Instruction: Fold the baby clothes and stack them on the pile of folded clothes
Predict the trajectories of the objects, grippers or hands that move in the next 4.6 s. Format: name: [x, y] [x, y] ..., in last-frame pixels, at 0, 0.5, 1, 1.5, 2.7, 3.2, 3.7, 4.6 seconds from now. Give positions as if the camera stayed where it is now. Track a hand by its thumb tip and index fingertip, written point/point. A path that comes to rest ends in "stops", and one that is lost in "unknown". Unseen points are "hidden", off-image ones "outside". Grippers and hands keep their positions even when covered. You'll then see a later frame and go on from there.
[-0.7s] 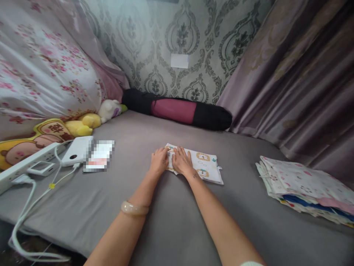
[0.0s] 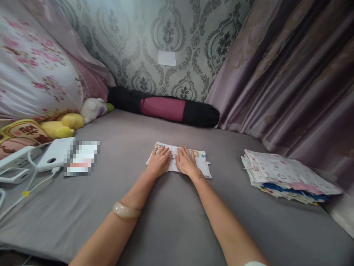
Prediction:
left hand: [170, 158]/[173, 154] [172, 160]/[174, 154] [176, 162]/[174, 154] [171, 158]/[169, 152] [163, 154]/[160, 148] [164, 153]/[162, 146] [174, 160]/[172, 153] [155, 148]/[158, 146]
right hand: [177, 155]/[177, 149] [179, 156]/[179, 149] [183, 157]/[184, 150] [188, 157]/[188, 151] [198, 155]/[203, 152] [195, 154]/[199, 149] [188, 157]/[190, 151] [175, 154]/[179, 148]

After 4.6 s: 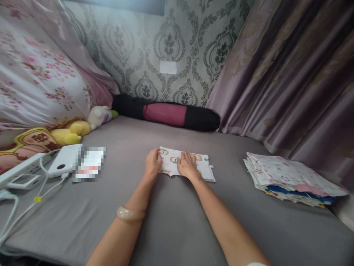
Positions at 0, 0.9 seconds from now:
left hand: [159, 153]/[161, 150] [147, 153]/[149, 150]
right hand: [178, 158]/[182, 153] [167, 156]/[171, 151]

